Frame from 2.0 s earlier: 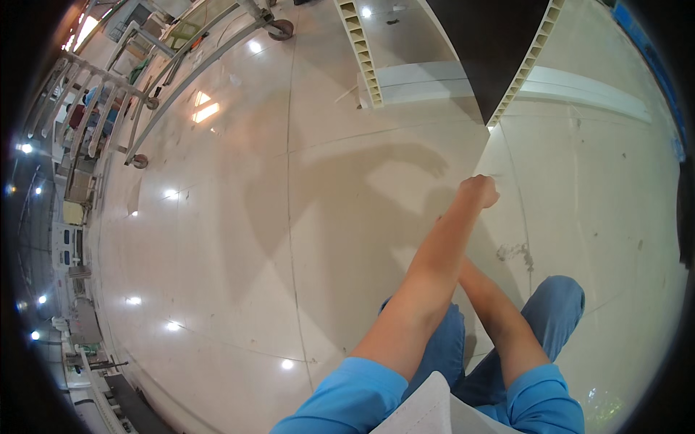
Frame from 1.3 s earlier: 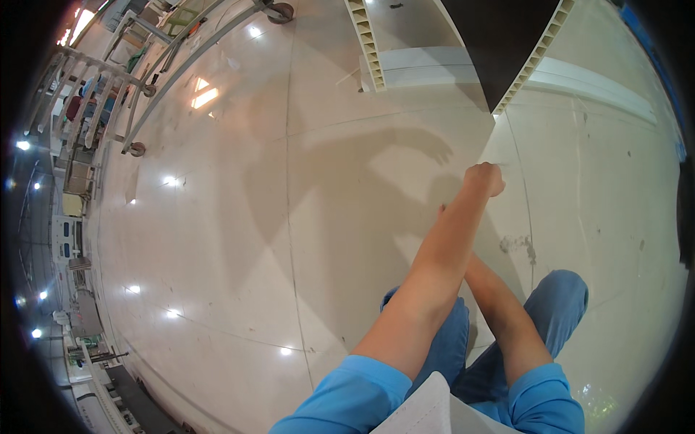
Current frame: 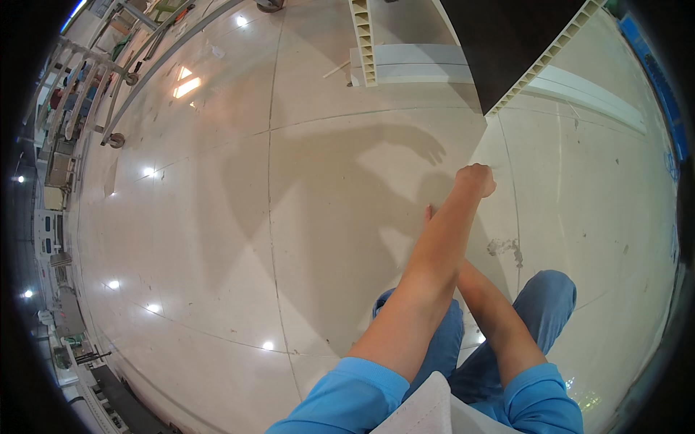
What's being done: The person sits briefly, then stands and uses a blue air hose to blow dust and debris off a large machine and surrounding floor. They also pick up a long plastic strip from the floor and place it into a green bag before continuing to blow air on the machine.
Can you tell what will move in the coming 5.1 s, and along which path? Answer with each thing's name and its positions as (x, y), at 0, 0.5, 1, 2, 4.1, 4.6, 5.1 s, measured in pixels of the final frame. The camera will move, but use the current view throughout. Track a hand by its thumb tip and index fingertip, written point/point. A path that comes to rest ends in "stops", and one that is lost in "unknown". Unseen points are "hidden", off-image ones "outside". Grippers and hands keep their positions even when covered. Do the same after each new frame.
left hand: (490, 184)/(482, 181) (486, 184)/(481, 182) (482, 186)/(474, 181) (482, 174)/(476, 171) (617, 391)/(611, 394) unknown
right hand: (427, 216)/(433, 209) (427, 216)/(430, 211) (416, 234)/(429, 213) (418, 243)/(423, 230) outside unknown

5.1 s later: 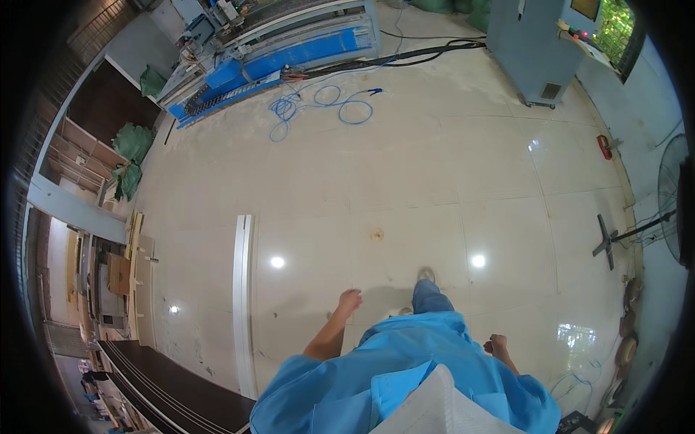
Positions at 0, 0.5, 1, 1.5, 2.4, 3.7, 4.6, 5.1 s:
blue air blow gun: (375, 91) (375, 91) (375, 91) (375, 91) (379, 91) (395, 7) outside outside
long blue air hose: (309, 105) (309, 105) (309, 105) (309, 105) (319, 107) (316, 78) (317, 57) (318, 46)
left hand: (360, 290)/(360, 291) (345, 210)/(346, 213) (325, 170)/(327, 175) (375, 87)/(376, 85) (390, 80)/(391, 80) (313, 89)/(312, 93) (311, 62)/(313, 65) (317, 43)/(317, 46)
right hand: (490, 336)/(488, 337) (449, 199)/(450, 202) (391, 115)/(393, 120) (377, 98)/(378, 103) (382, 100)/(383, 103) (399, 10)/(398, 16) outside/(368, 2) outside

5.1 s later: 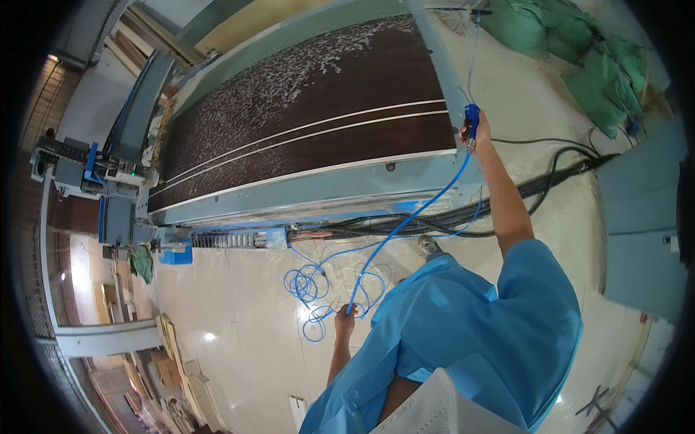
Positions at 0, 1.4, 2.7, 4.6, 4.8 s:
blue air blow gun: (471, 118) (371, 129) (315, 121) (257, 203) (285, 210)
long blue air hose: (353, 295) (377, 320) (293, 296) (257, 320) (249, 307)
left hand: (352, 306)/(354, 306) (371, 319)/(374, 320) (296, 308)/(298, 307) (266, 327)/(270, 328) (261, 322)/(266, 323)
right hand: (481, 110)/(465, 123) (368, 120)/(380, 136) (320, 109)/(316, 125) (261, 192)/(274, 205) (296, 196)/(301, 215)

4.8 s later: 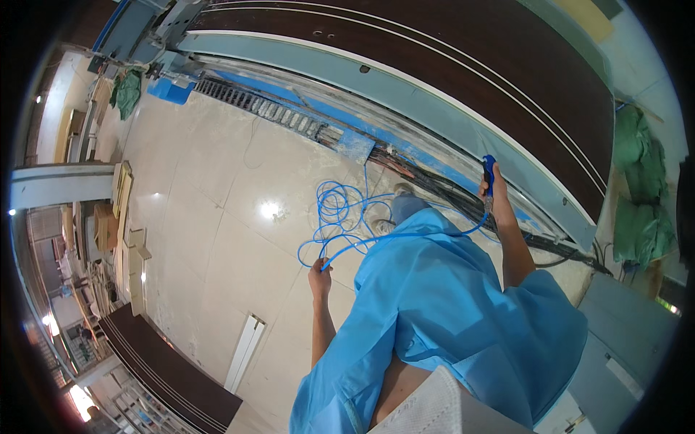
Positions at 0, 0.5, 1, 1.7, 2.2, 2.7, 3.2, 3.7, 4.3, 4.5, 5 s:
blue air blow gun: (489, 169) (457, 96) (431, 19) outside (283, 5) (420, 14) (437, 48) (573, 261) (591, 270) (562, 334) (425, 419)
long blue air hose: (342, 245) (326, 195) (314, 133) (275, 103) (283, 113) (324, 112) (313, 146) (290, 229) (298, 316) (293, 367) (264, 359)
left hand: (327, 259)/(328, 260) (315, 215)/(321, 221) (306, 166)/(307, 175) (279, 128)/(282, 138) (286, 140)/(287, 149) (309, 138)/(308, 137) (300, 157)/(299, 154) (290, 237)/(292, 230) (289, 310)/(288, 302) (296, 355)/(294, 347) (273, 363)/(272, 361)
right hand: (495, 159)/(482, 178) (462, 89)/(449, 104) (436, 16)/(419, 21) outside outside/(287, 10) (422, 8)/(426, 25) (443, 39)/(447, 64) (574, 249)/(553, 263) (593, 271)/(573, 275) (563, 334)/(542, 332) (431, 417)/(421, 417)

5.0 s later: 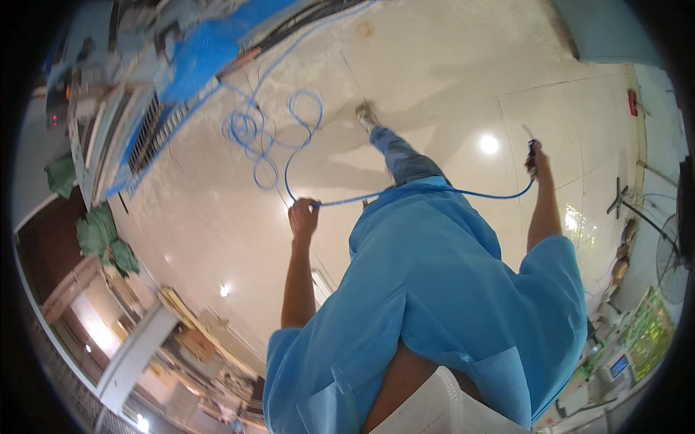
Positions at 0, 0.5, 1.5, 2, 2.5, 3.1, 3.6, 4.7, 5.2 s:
blue air blow gun: (533, 151) (481, 231) (525, 291) (571, 256) (618, 204) (619, 204) (617, 212) (619, 215) (541, 274)
long blue air hose: (299, 197) (351, 290) (503, 233) (536, 201) (574, 194) (596, 190) (596, 196) (594, 207) (542, 207)
left hand: (318, 206)/(316, 206) (356, 300)/(355, 299) (493, 216)/(491, 216) (526, 188)/(524, 190) (545, 186)/(543, 182) (586, 198)/(583, 194) (581, 195)/(575, 193) (560, 259)/(559, 258) (557, 282)/(555, 278)
right hand: (534, 141)/(528, 155) (482, 224)/(478, 235) (530, 289)/(522, 293) (575, 253)/(567, 256) (619, 204)/(614, 213) (618, 205)/(618, 213) (618, 214)/(617, 221) (622, 214)/(622, 210) (547, 265)/(537, 271)

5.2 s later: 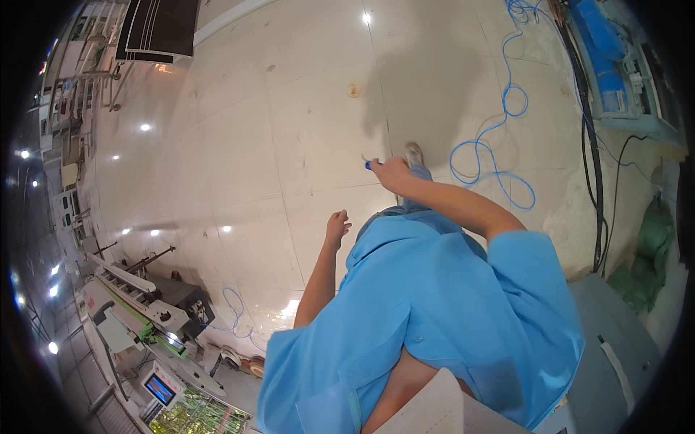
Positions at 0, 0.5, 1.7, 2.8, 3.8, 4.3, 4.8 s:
blue air blow gun: (372, 165) (371, 71) outside outside outside outside outside
long blue air hose: (489, 141) (478, 59) outside outside hidden outside outside
left hand: (344, 209)/(346, 212) (294, 164)/(300, 168) outside outside outside outside unknown
right hand: (386, 174)/(378, 158) (380, 82)/(370, 68) outside outside outside outside outside

